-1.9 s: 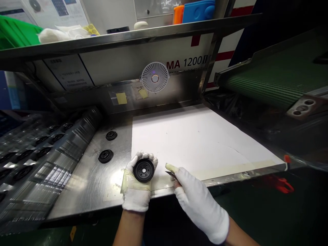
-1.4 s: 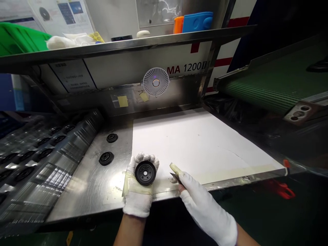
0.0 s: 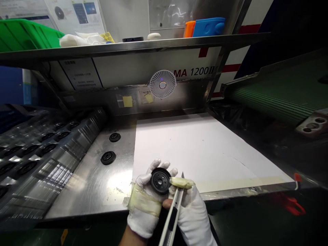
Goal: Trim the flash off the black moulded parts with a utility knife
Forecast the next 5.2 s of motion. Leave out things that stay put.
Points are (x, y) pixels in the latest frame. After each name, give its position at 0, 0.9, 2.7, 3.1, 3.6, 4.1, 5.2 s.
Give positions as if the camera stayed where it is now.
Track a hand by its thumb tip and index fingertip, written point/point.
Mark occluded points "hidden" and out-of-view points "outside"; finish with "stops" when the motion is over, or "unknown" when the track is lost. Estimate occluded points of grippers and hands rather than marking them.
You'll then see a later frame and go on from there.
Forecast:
black round moulded part: (160, 180) (150, 182) (149, 183) (150, 183) (154, 195) (154, 195) hidden
utility knife: (173, 213) (195, 210) (199, 209) (203, 201) (199, 197) (199, 204) (196, 205)
left hand: (151, 172)/(156, 161) (141, 169)/(146, 160) (138, 174)/(141, 159) (140, 170)/(149, 165) (160, 191)/(157, 178) (159, 196)/(151, 180) unknown
right hand: (163, 199)/(171, 183) (172, 192)/(168, 187) (178, 189)/(174, 182) (176, 192)/(175, 186) (171, 192)/(171, 190) (167, 194)/(167, 190) (166, 195)/(167, 193)

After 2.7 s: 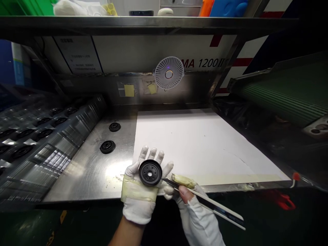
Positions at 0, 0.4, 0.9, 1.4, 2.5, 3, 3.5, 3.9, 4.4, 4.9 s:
black round moulded part: (150, 173) (150, 173) (155, 184) (155, 185) hidden (154, 186) (157, 178) (162, 183) (162, 186) (163, 186)
utility knife: (202, 201) (207, 193) (203, 190) (203, 197) (199, 197) (196, 194) (199, 189) (204, 185) (202, 189) (202, 190)
left hand: (140, 163)/(143, 149) (141, 160)/(151, 155) (162, 181)/(159, 168) (160, 186)/(153, 170) unknown
right hand: (182, 180)/(177, 174) (179, 183)/(178, 177) (174, 183)/(174, 181) (169, 185)/(169, 181) (168, 185)/(169, 184) (166, 186)/(166, 191) (171, 180)/(171, 186) (183, 179)/(184, 185) (183, 182)/(185, 198) (182, 184)/(181, 189)

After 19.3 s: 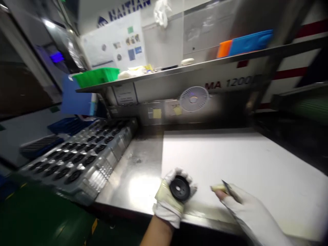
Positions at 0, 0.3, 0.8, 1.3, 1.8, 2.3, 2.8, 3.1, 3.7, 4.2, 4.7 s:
utility knife: hidden (237, 200) outside (220, 207) (205, 201) (204, 196) (195, 202) (201, 204) (200, 226) (199, 240) outside
black round moulded part: (180, 189) (189, 196) (190, 198) (190, 194) (191, 192) (189, 190) (188, 188) (189, 195) (184, 220) (177, 237) outside
left hand: (175, 170)/(178, 171) (185, 178)/(188, 176) (186, 179)/(190, 178) (188, 175)/(190, 174) (188, 172)/(188, 172) (186, 176)/(188, 170) (180, 172)/(180, 168) (182, 176)/(184, 171) (172, 191)/(176, 183) (167, 210)/(169, 192) (144, 224)/(147, 208)

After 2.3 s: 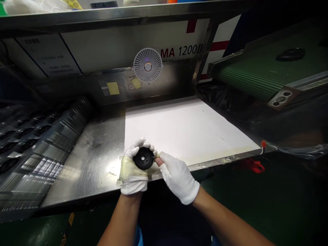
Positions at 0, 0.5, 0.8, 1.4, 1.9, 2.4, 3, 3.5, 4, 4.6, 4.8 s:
utility knife: (157, 157) (151, 165) (154, 164) (149, 184) (144, 198) (126, 227) (134, 150) (136, 147) (136, 146) (138, 147) (140, 147)
black round moulded part: (143, 158) (141, 157) (142, 162) (131, 188) (118, 214) (98, 239) (118, 150) (126, 140) (126, 139) (129, 139) (130, 141)
left hand: (140, 147)/(142, 140) (134, 144)/(135, 141) (134, 148)/(137, 143) (116, 167)/(121, 158) (99, 193)/(106, 171) (64, 224)/(74, 202) (108, 137)/(110, 136) (117, 128)/(118, 128) (117, 128)/(119, 127) (124, 127)/(124, 125) (126, 130)/(129, 124)
right hand: (157, 160)/(158, 166) (151, 165)/(153, 171) (155, 167)/(155, 171) (151, 189)/(149, 191) (145, 207)/(139, 197) (128, 238)/(128, 236) (135, 153)/(134, 159) (138, 146)/(138, 153) (137, 146)/(138, 152) (140, 148)/(140, 154) (142, 147)/(142, 152)

